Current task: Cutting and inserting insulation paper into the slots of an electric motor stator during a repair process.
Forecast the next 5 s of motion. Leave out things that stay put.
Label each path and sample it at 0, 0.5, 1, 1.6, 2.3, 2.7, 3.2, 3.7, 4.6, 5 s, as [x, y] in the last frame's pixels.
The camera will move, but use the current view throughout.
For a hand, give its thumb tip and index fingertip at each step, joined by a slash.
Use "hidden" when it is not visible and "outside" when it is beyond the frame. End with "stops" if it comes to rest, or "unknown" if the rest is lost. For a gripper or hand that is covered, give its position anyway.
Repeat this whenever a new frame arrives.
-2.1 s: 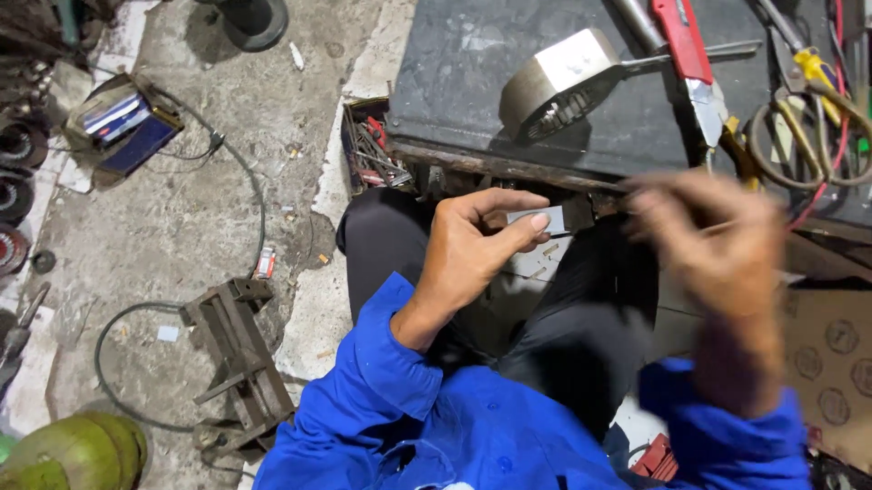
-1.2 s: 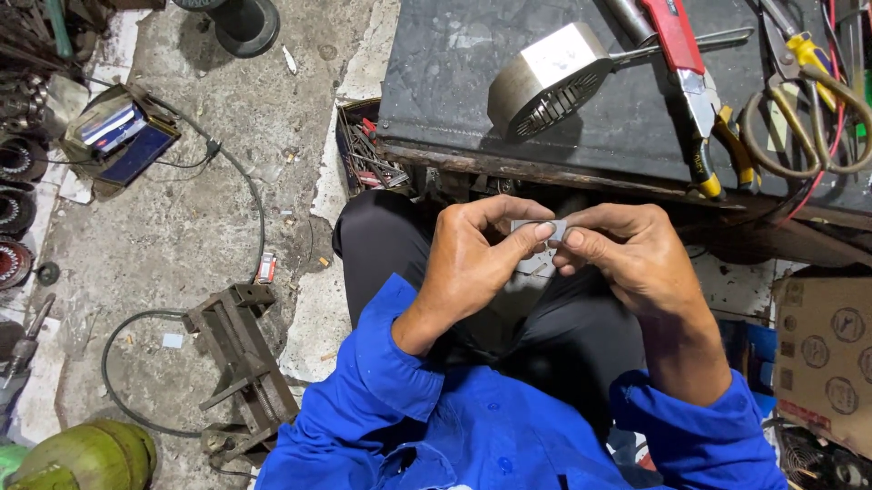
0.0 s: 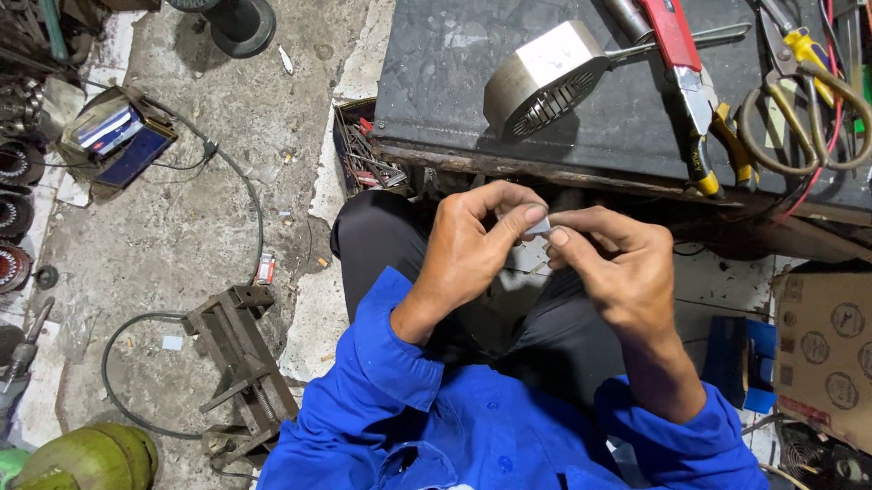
small grey insulation paper piece: [540, 226] [548, 233] [557, 227] [567, 229] [575, 243] [567, 240] [538, 235] [509, 230] [454, 208] [463, 212]
yellow and black needle-nose pliers: [708, 132] [708, 132] [708, 132] [708, 132] [708, 132] [708, 132] [708, 132] [708, 132] [715, 112] [826, 150]
red utility knife: [677, 44] [677, 44] [677, 44] [677, 44] [677, 44] [677, 44] [677, 44] outside outside outside
left hand: [543, 204]/[543, 203] [553, 212]/[554, 208] [566, 219]/[567, 211] [571, 224]/[574, 218] [579, 249]/[577, 234] [565, 234]/[575, 229] [549, 235]/[549, 240] [511, 221]/[516, 227] [479, 213]/[477, 202] [485, 214]/[489, 204]
right hand: [552, 232]/[547, 221] [554, 238]/[556, 232] [567, 235]/[566, 232] [573, 235]/[574, 235] [583, 241]/[585, 248] [580, 242]/[579, 249] [666, 136]/[695, 126] [743, 71]/[745, 75] [717, 126]/[741, 121] [774, 141]/[793, 121]

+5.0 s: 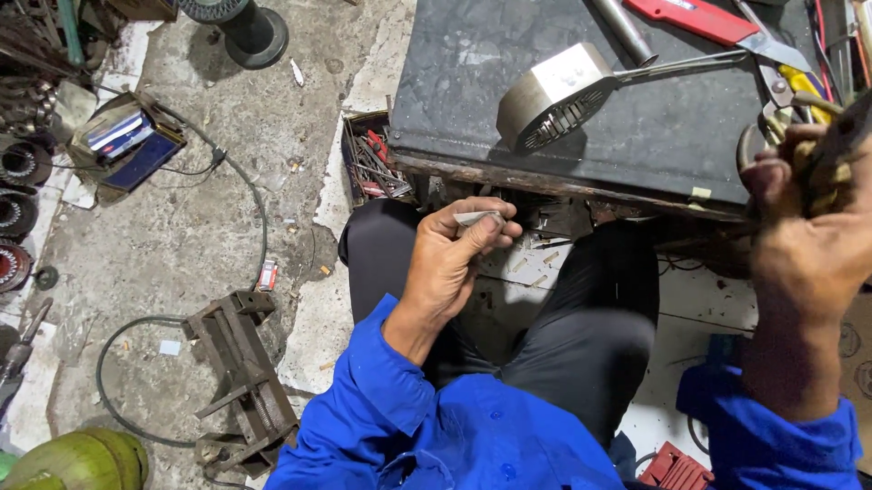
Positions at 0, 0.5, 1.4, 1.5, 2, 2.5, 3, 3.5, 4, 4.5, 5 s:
small grey insulation paper piece: [477, 218] [506, 229] [510, 228] [514, 227] [519, 217] [521, 211] [518, 208] [521, 203] [536, 215] [534, 231] [566, 282]
yellow and black needle-nose pliers: [831, 157] [605, 245] [579, 253] [581, 254] [583, 249] [573, 247] [558, 246] [583, 241] [586, 253] [608, 263] [618, 273]
left hand: [498, 220]/[503, 211] [528, 233]/[532, 231] [532, 236]/[533, 225] [537, 236]/[537, 225] [540, 230]/[537, 233] [541, 219]/[536, 225] [540, 210]/[540, 205] [531, 208]/[535, 214] [560, 228]/[545, 239] [557, 246]/[543, 253] [564, 305]/[569, 300]
right hand: [775, 157]/[792, 140] [631, 267]/[597, 207] [584, 262]/[576, 249] [582, 259]/[578, 250] [584, 257]/[582, 242] [567, 258]/[570, 242] [543, 255]/[548, 245] [565, 252]/[568, 224] [567, 265]/[568, 255] [576, 266]/[581, 247] [563, 287]/[575, 261]

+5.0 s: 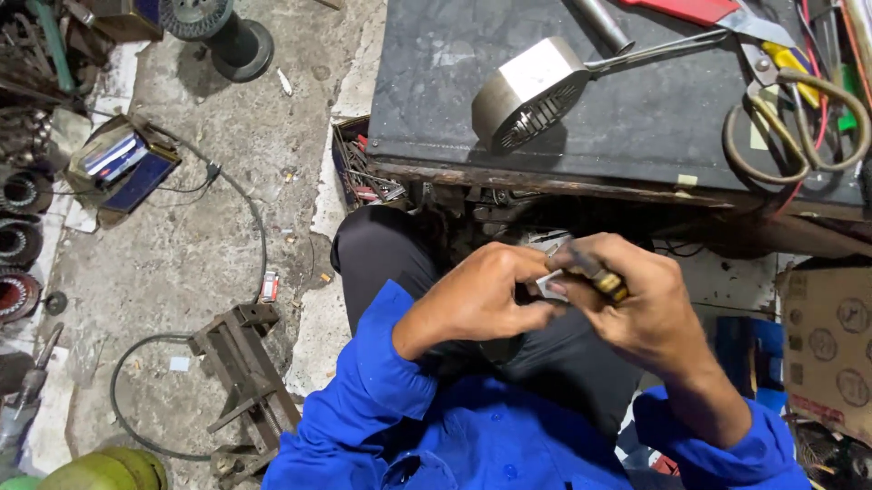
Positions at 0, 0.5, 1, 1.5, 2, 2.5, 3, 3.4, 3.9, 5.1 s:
small grey insulation paper piece: [549, 283] [563, 259] [550, 254] [524, 226] [533, 228] [537, 243] [544, 244] [535, 230] [549, 153] [527, 138]
yellow and black needle-nose pliers: [597, 274] [631, 250] [624, 249] [692, 95] [686, 106] stops
left hand: [548, 307]/[553, 302] [556, 257]/[548, 246] [566, 268]/[562, 260] [509, 217]/[519, 194] [531, 232]/[516, 194] [537, 253]/[527, 224] [542, 248]/[530, 232] [540, 236]/[527, 226] [479, 136]/[457, 95] [491, 109]/[505, 96]
right hand: [547, 288]/[557, 262] [565, 270]/[589, 246] [569, 271]/[580, 252] [668, 107]/[713, 71] [541, 239]/[540, 236] [534, 262]/[533, 240] [526, 259]/[534, 222] [527, 247]/[534, 213] [551, 165]/[556, 149] [539, 141]/[534, 144]

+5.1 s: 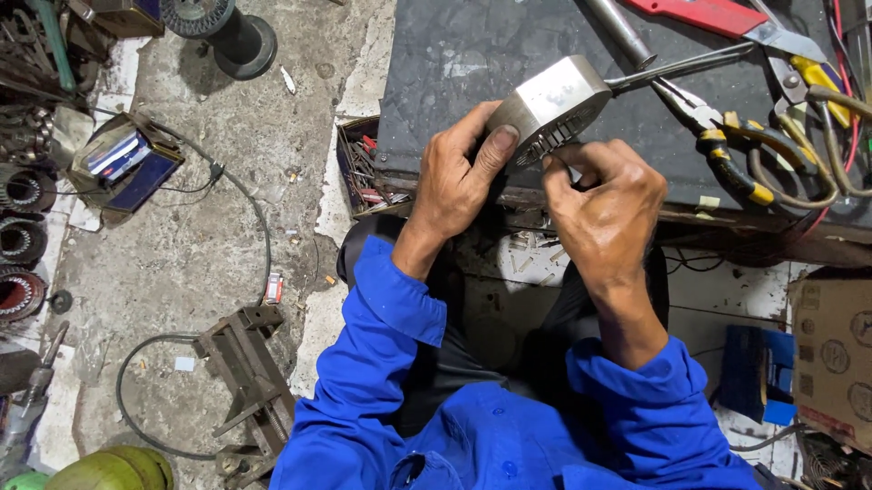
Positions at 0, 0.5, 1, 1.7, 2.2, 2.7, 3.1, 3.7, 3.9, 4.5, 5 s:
left hand: [510, 131]/[524, 114] [514, 136]/[524, 109] [522, 151]/[516, 103] [471, 103]/[508, 101] [533, 129]/[518, 133] [515, 128]/[516, 131] [518, 124]/[522, 129] [495, 85]/[521, 102] [513, 126]/[516, 139] [533, 134]/[526, 110] [527, 142]/[523, 114]

